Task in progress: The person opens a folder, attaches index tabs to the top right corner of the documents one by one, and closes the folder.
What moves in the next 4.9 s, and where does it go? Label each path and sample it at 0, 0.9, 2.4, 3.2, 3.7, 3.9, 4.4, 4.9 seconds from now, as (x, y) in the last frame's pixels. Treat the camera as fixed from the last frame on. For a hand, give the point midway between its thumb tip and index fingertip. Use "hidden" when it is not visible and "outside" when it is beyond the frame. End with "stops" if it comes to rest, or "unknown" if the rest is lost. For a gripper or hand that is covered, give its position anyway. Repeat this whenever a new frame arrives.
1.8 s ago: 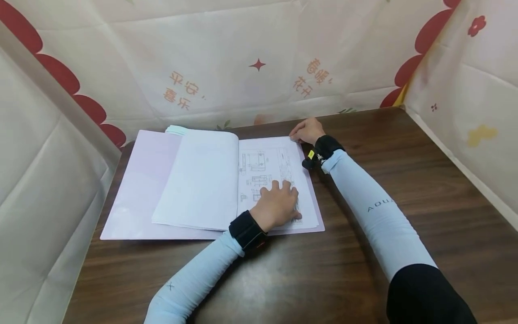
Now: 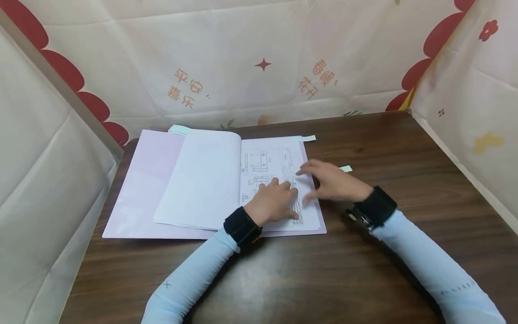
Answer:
white technical drawing sheet: (276, 181) (275, 178) (203, 181) stops
pad of light blue index tabs: (345, 169) (345, 169) (345, 169) (338, 173) (333, 174) (334, 174) (336, 175) (338, 176)
left hand: (305, 205) (281, 218) (213, 226) (288, 209) (295, 200) (303, 196) (327, 187) (337, 186)
right hand: (307, 186) (306, 190) (307, 207) (347, 173) (347, 176) (347, 176) (350, 172) (352, 167)

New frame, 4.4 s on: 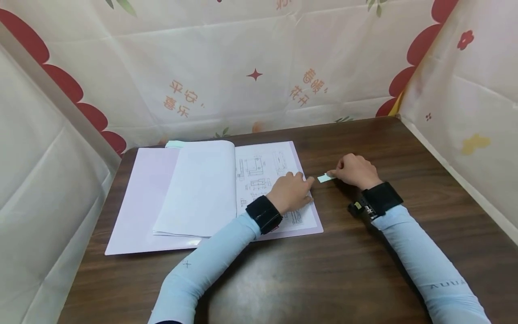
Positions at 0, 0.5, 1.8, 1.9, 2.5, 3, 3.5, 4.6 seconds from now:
light blue index tab: hidden (330, 175) (343, 155) (336, 153) (297, 137) hidden hidden (293, 141)
pad of light blue index tabs: (327, 177) (329, 178) (316, 166) stops
left hand: (320, 190) (329, 189) (325, 187) (320, 191) (310, 205) stops
right hand: (342, 175) (344, 170) (344, 158) (336, 157) (299, 141) (294, 139) (292, 139) (303, 136)

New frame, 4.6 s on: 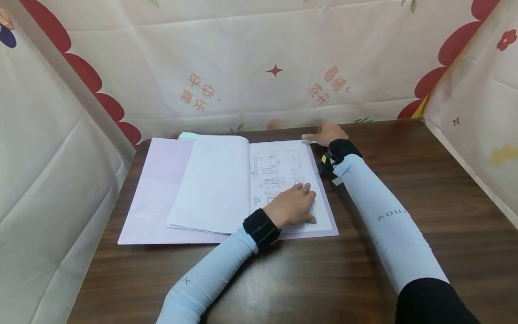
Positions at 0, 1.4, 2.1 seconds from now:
lilac folder: (237, 192) (237, 193) (244, 183)
white technical drawing sheet: (214, 184) (214, 184) (222, 174)
left hand: (323, 209) (171, 188) (181, 156)
right hand: (320, 136) (324, 200) (325, 201)

